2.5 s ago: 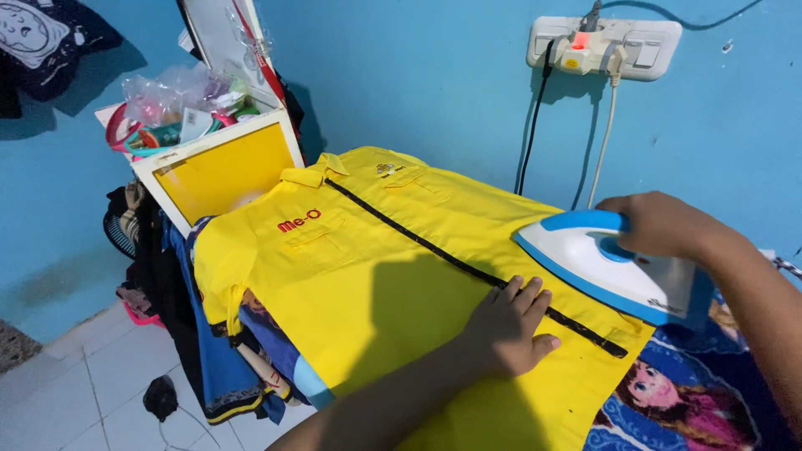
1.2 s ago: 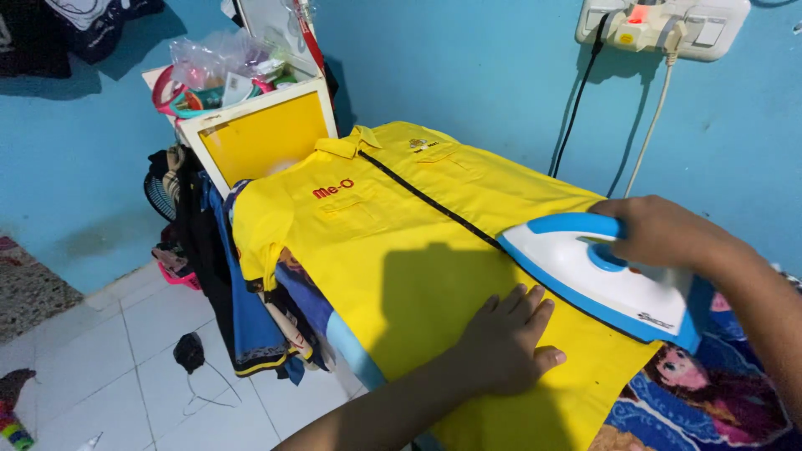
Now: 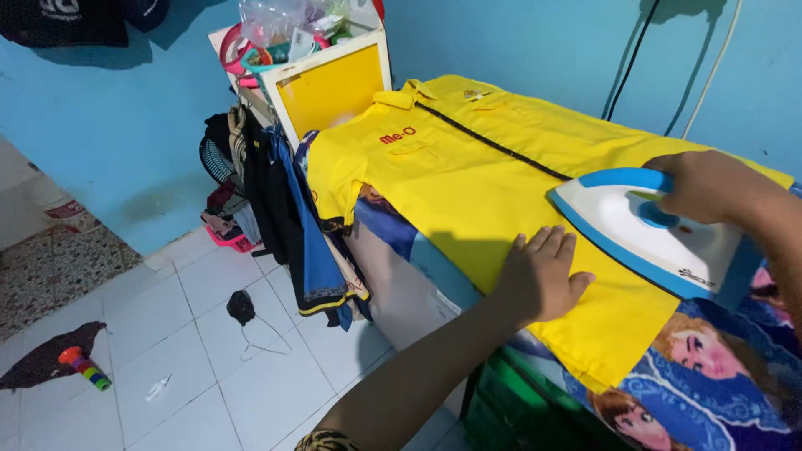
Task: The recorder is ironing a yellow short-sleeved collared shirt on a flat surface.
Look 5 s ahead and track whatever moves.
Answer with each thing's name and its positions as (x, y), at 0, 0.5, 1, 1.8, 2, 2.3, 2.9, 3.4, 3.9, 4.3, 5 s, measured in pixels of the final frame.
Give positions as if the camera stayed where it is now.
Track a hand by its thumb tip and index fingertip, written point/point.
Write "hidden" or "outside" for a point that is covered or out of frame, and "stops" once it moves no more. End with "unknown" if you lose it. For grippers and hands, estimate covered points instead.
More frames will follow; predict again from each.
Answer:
blue and white clothes iron: (654, 232) (615, 224) (624, 249) (614, 285) (618, 288) (634, 295) (621, 308) (628, 305) (626, 271) (637, 247) (742, 280)
yellow short-sleeved collared shirt: (514, 188) (514, 188) (514, 188) (514, 188) (527, 182) (525, 179) (525, 176) (551, 172) (572, 194) stops
left hand: (590, 279)/(570, 237) (588, 288)/(552, 240) (595, 308)/(560, 261) (577, 320)/(565, 324) (553, 306)/(545, 298) (519, 287)/(492, 261) (523, 286)/(478, 269) (527, 298)/(488, 276) (563, 313)/(515, 280) (563, 315)/(531, 284) (656, 301)/(613, 258)
right hand: (664, 207)/(646, 174) (630, 201)/(610, 163) (640, 225)/(622, 186) (629, 258)/(597, 231) (629, 262)/(598, 233) (637, 268)/(609, 241) (625, 280)/(591, 239) (635, 274)/(591, 239) (632, 241)/(597, 206) (656, 216)/(621, 189) (761, 250)/(721, 211)

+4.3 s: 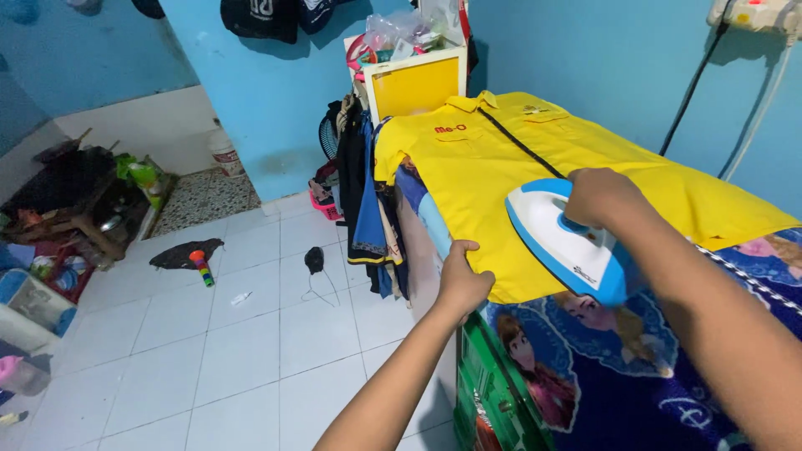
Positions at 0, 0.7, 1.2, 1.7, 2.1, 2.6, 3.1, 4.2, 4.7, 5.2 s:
blue and white clothes iron: (569, 238) (643, 283) (673, 227) (728, 242) (727, 255) (710, 265) (696, 266) (708, 272) stops
left hand: (487, 273)/(472, 245) (565, 282)/(545, 242) (622, 269)/(616, 227) (771, 322)/(751, 279) (797, 344)/(782, 310) (789, 363)/(776, 330) (776, 366)/(766, 326) (716, 383)/(686, 312) (537, 322)/(510, 267) (437, 228)/(422, 188)
right hand: (585, 213)/(572, 191) (665, 258)/(652, 224) (706, 244)/(735, 218) (734, 295)/(771, 283) (748, 313)/(762, 294) (723, 319)/(753, 309) (723, 319)/(748, 315) (741, 395)/outside (565, 371)/(599, 278) (468, 259)/(500, 200)

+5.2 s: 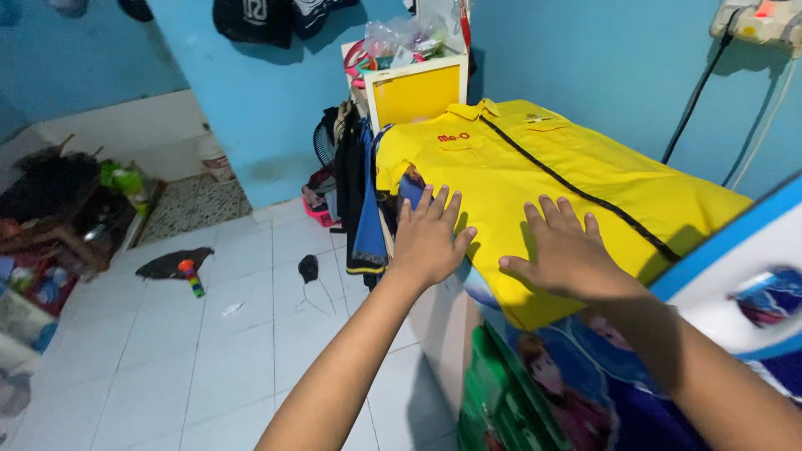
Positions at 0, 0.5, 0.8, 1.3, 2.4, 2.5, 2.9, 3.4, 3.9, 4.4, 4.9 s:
yellow short-sleeved collared shirt: (545, 194) (545, 194) (545, 194) (545, 194) (533, 202) (535, 202) (536, 204) (535, 209) (524, 175) (535, 183) (544, 199)
left hand: (472, 232)/(456, 193) (459, 154)/(453, 126) (485, 115)/(480, 92) (511, 100)/(512, 90) (555, 109)/(545, 114) (556, 105)/(544, 112) (559, 103)/(549, 97) (560, 107)/(559, 103) (541, 71)/(569, 52) (525, 69)/(539, 53) (485, 105)/(495, 100)
right hand: (504, 263)/(533, 205) (484, 179)/(518, 147) (496, 137)/(528, 114) (529, 120)/(546, 104) (559, 113)/(562, 117) (560, 114)/(563, 116) (559, 117)/(564, 121) (557, 110)/(563, 113) (577, 76)/(582, 51) (602, 62)/(607, 61) (498, 140)/(508, 144)

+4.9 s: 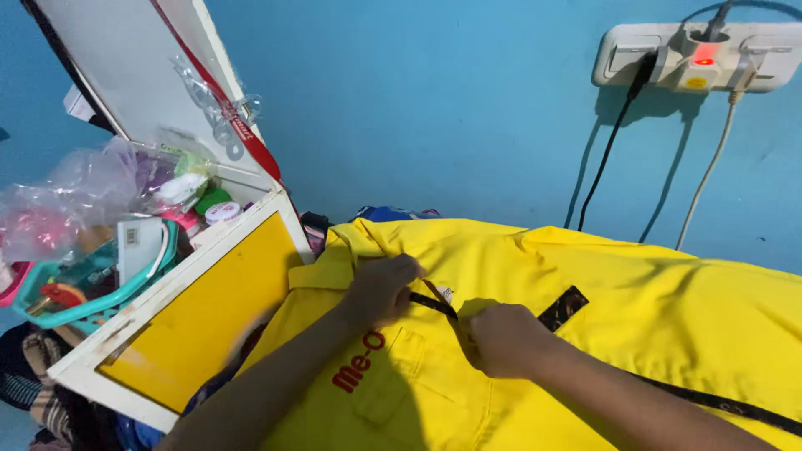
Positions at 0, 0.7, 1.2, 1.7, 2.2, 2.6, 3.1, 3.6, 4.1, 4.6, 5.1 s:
yellow short-sleeved collared shirt: (545, 370) (563, 389) (554, 381) (563, 388) (567, 388) (576, 419) stops
left hand: (405, 289)/(420, 278) (428, 323)/(434, 315) (426, 290)/(413, 262) (505, 397)/(515, 375) (501, 344)/(496, 344) (474, 299)/(448, 271) (510, 356)/(465, 301) (521, 389)/(478, 335) outside/(507, 401) outside outside
right hand: (472, 350)/(487, 345) (510, 333)/(508, 325) (563, 285)/(571, 280) (512, 327)/(510, 315) (503, 299)/(492, 273) (484, 300)/(478, 267) (513, 329)/(510, 286) (534, 369)/(539, 321) (562, 441)/(574, 375) outside outside

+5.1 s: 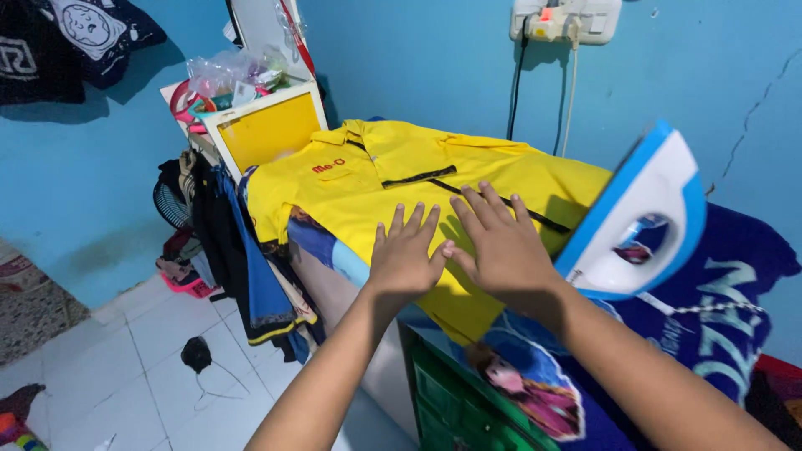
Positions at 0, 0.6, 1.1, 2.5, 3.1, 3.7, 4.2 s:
blue and white clothes iron: (639, 219) (639, 219) (621, 208) (416, 121) (420, 164) (427, 165) (424, 171)
left hand: (450, 245)/(435, 207) (672, 288)/(660, 251) (690, 273)/(669, 242) (419, 122)/(419, 121) (394, 162)/(389, 154) (400, 178)/(389, 158) (381, 166)/(375, 152)
right hand: (446, 251)/(458, 199) (663, 226)/(722, 169) (643, 237)/(647, 231) (402, 88)/(413, 66) (399, 131)/(408, 125) (401, 128)/(410, 121) (396, 136)/(405, 127)

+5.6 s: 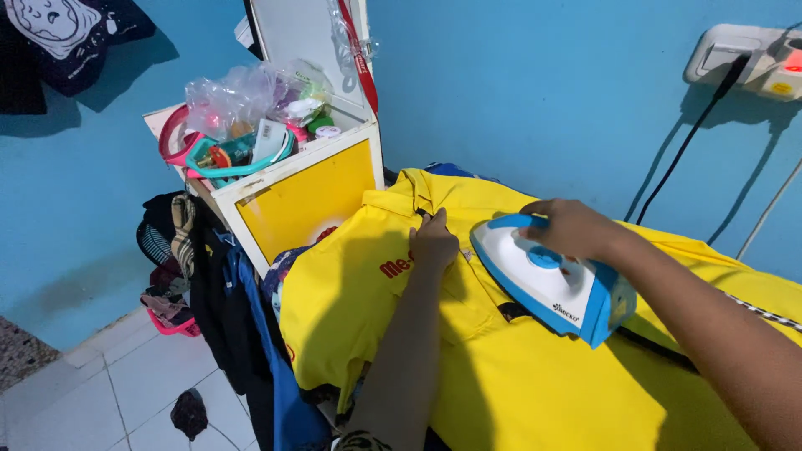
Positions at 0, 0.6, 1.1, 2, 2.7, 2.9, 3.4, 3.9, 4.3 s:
blue and white clothes iron: (549, 273) (523, 274) (510, 270) (536, 267) (556, 254) (570, 258) (566, 257) (594, 274) (541, 243)
left hand: (446, 235)/(439, 209) (445, 232)/(431, 203) (446, 229)/(433, 205) (489, 251)/(476, 220) (484, 253)/(469, 226) (482, 251)/(468, 225) (523, 267)/(506, 237) (511, 262)/(496, 235) (501, 258)/(486, 232)
right hand: (520, 235)/(521, 216) (497, 236)/(498, 214) (484, 230)/(488, 208) (518, 225)/(521, 208) (543, 214)/(545, 195) (553, 218)/(553, 196) (550, 217)/(552, 198) (575, 230)/(580, 208) (526, 201)/(531, 186)

